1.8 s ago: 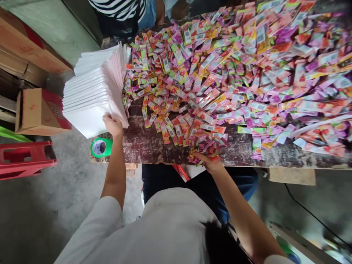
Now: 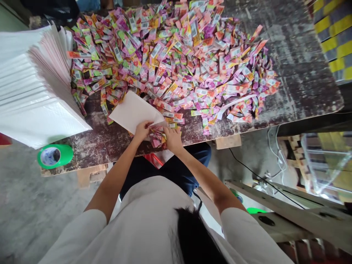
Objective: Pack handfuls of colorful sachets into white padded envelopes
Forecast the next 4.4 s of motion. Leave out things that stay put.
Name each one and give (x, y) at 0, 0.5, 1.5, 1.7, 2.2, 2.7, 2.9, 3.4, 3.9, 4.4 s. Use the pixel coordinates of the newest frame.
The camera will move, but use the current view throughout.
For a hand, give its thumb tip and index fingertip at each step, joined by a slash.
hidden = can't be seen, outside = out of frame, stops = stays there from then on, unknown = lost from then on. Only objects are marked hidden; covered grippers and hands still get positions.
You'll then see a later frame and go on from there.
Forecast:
white padded envelope: (136, 115) (129, 125) (133, 121) (133, 120) (133, 117) (136, 110) (138, 100) (145, 113) (139, 116) (129, 117)
handful of pink and purple sachets: (158, 137) (159, 129) (159, 132) (155, 130) (153, 129) (155, 133) (156, 135) (154, 146) hidden hidden
left hand: (152, 126)/(153, 122) (154, 128)/(154, 130) (157, 125)/(158, 124) (151, 126)/(150, 122) (149, 135)/(151, 129) (155, 137)/(153, 130) (150, 134)/(148, 131) (154, 151)/(153, 143) (146, 137)/(145, 137) (145, 142)/(143, 139)
right hand: (163, 138)/(162, 127) (160, 133)/(166, 125) (163, 127)/(162, 126) (163, 125)/(162, 125) (158, 127)/(159, 123) (158, 128)/(159, 124) (154, 132)/(157, 126) (147, 141)/(149, 137) (140, 154)/(144, 138) (144, 143)/(144, 130)

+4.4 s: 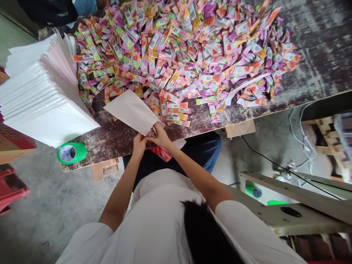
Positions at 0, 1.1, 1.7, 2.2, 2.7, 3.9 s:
white padded envelope: (133, 112) (135, 129) (147, 123) (146, 116) (144, 123) (143, 116)
white adhesive backing strip: hidden hidden hidden (148, 142) (207, 160) hidden
left hand: (150, 135)/(148, 133) (157, 152)/(152, 156) (149, 148)/(148, 146) (144, 130)/(144, 134) (133, 132)/(129, 126) (133, 134)/(135, 133)

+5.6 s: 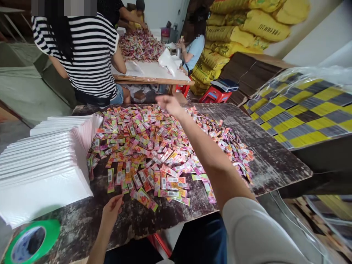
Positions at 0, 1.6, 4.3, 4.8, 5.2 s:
handful of green and orange sachets: hidden hidden (139, 170) (158, 165) (154, 160)
small bunch of pink sachets: hidden hidden (180, 167) (193, 169) (197, 171)
right hand: (159, 98)/(158, 97) (172, 178)/(173, 172) (179, 173)/(179, 168) (189, 173)/(191, 170) unknown

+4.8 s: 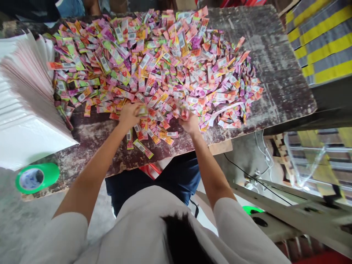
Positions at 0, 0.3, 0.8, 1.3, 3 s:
handful of green and orange sachets: (141, 111) (137, 105) (116, 106) (157, 113) (99, 138)
small bunch of pink sachets: (183, 112) (186, 114) (192, 118) (187, 115) (210, 136)
left hand: (142, 116)/(141, 108) (138, 110)/(136, 108) (130, 106)/(124, 104) (158, 118)/(156, 115) (111, 138)/(106, 134)

